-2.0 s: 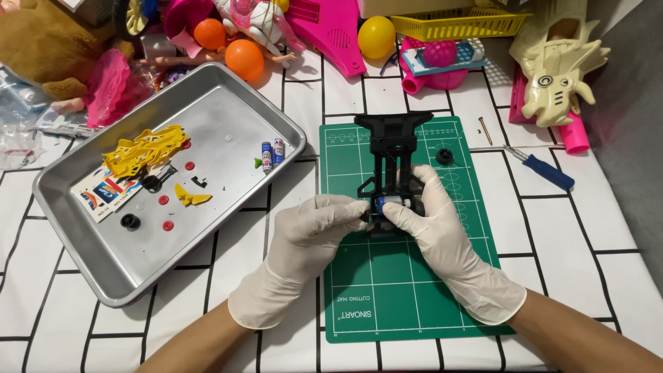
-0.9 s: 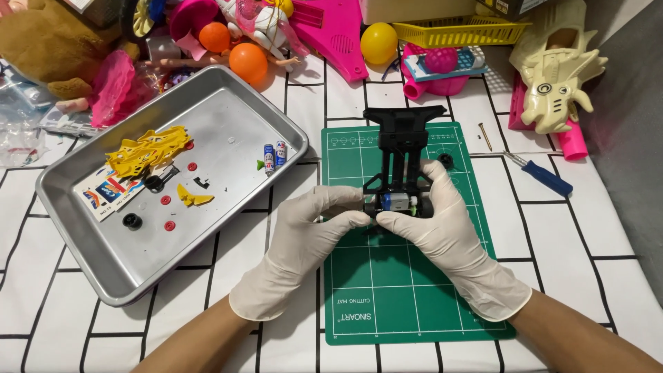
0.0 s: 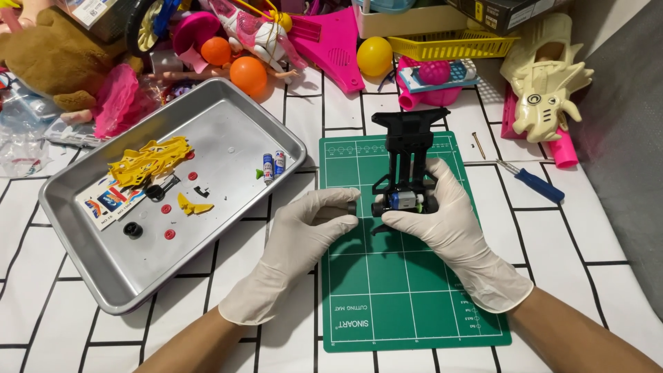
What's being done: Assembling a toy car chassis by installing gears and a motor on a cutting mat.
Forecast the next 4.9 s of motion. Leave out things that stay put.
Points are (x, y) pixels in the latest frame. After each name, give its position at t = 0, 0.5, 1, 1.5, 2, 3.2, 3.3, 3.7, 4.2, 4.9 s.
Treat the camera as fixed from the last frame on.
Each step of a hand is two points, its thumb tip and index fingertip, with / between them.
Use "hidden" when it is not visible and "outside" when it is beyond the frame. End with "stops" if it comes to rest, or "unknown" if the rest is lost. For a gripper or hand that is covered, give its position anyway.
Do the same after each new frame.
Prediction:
black toy car chassis with motor: (407, 169) (396, 179) (396, 182) (395, 182) (395, 184) (399, 185) (398, 184) (397, 191) stops
small black rubber tire: (366, 218) (366, 219) (365, 221) (364, 222) (364, 223) (364, 222) (364, 222) (363, 228) stops
left hand: (361, 220)/(357, 190) (367, 235)/(363, 204) (366, 235)/(364, 206) (366, 234)/(360, 208) (367, 235)/(359, 210) (368, 232)/(363, 207) (368, 232)/(363, 207) (369, 239)/(359, 214) (370, 245)/(359, 219) (373, 242)/(365, 220)
right hand: (376, 221)/(400, 171) (368, 229)/(395, 179) (368, 232)/(395, 182) (368, 231)/(392, 186) (369, 231)/(394, 189) (370, 228)/(397, 189) (369, 229)/(395, 189) (368, 236)/(397, 199) stops

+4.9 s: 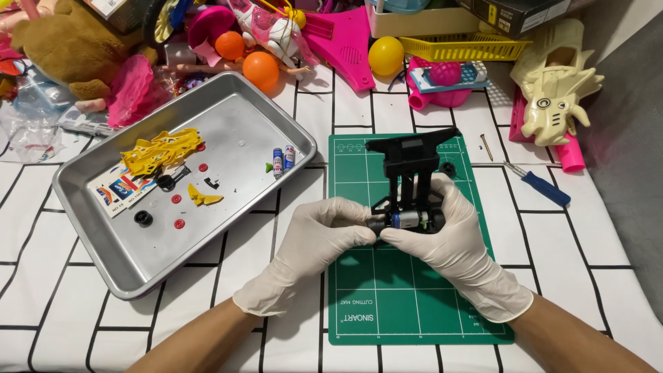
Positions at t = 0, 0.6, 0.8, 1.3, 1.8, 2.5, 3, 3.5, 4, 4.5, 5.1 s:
black toy car chassis with motor: (410, 188) (407, 190) (415, 187) (412, 201) (419, 207) (399, 213) (424, 185) (417, 179) (411, 181) (414, 197) (418, 194)
small black rubber tire: (375, 224) (376, 224) (377, 217) (375, 224) (380, 221) (368, 234) (366, 210) (376, 216) (373, 220) stops
left hand: (382, 237)/(374, 216) (377, 236)/(372, 210) (385, 230)/(379, 201) (386, 238)/(378, 208) (380, 229)/(377, 191) (367, 236)/(375, 237) (375, 224)/(371, 189) (381, 227)/(376, 199) (377, 230)/(366, 203) (381, 235)/(369, 205) (372, 234)/(368, 215)
right hand: (379, 233)/(407, 193) (382, 229)/(408, 196) (384, 224)/(413, 195) (388, 231)/(410, 204) (395, 232)/(417, 205) (387, 241)/(404, 210) (388, 227)/(419, 196) (379, 223)/(410, 191) (375, 226)/(404, 190) (383, 226)/(413, 198) (381, 234)/(421, 195)

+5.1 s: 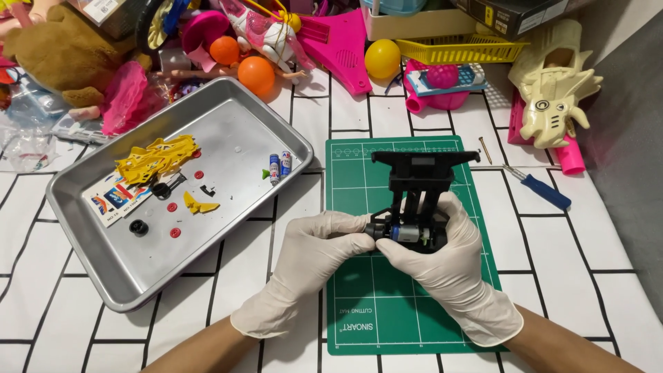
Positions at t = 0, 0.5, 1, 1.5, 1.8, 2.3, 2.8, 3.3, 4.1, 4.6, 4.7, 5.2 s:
black toy car chassis with motor: (417, 201) (418, 199) (413, 210) (407, 222) (421, 207) (416, 188) (417, 189) (416, 184) (415, 193) stops
left hand: (371, 243)/(367, 223) (372, 244)/(372, 221) (381, 242)/(373, 217) (373, 249)/(373, 231) (376, 247)/(378, 215) (368, 232)/(370, 209) (367, 236)/(367, 212) (364, 233)/(360, 206) (365, 243)/(356, 226) (366, 243)/(358, 228) (368, 242)/(359, 230) (372, 245)/(359, 236)
right hand: (381, 243)/(421, 203) (383, 243)/(424, 199) (381, 236)/(409, 211) (379, 252)/(404, 205) (385, 238)/(419, 206) (388, 235)/(414, 186) (388, 237)/(417, 190) (388, 230)/(415, 178) (385, 238)/(413, 189) stops

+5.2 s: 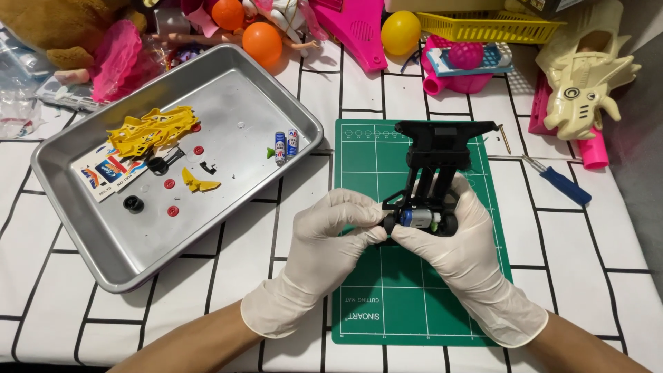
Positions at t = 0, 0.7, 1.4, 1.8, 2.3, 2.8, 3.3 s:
black toy car chassis with motor: (433, 180) (429, 174) (429, 161) (414, 169) (404, 171) (404, 174) (381, 194)
small black rubber tire: (388, 223) (392, 219) (390, 205) (383, 208) (372, 202) (373, 204) hidden
left hand: (385, 234)/(373, 224) (382, 231)/(379, 215) (385, 216)/(383, 193) (391, 223)/(390, 182) (376, 213)/(379, 187) (379, 216)/(383, 187) (396, 227)/(395, 197)
right hand: (393, 229)/(426, 177) (398, 222)/(422, 165) (403, 212)/(421, 156) (433, 186)/(410, 168) (418, 204)/(408, 169) (425, 197)/(419, 170) (405, 209)/(390, 193)

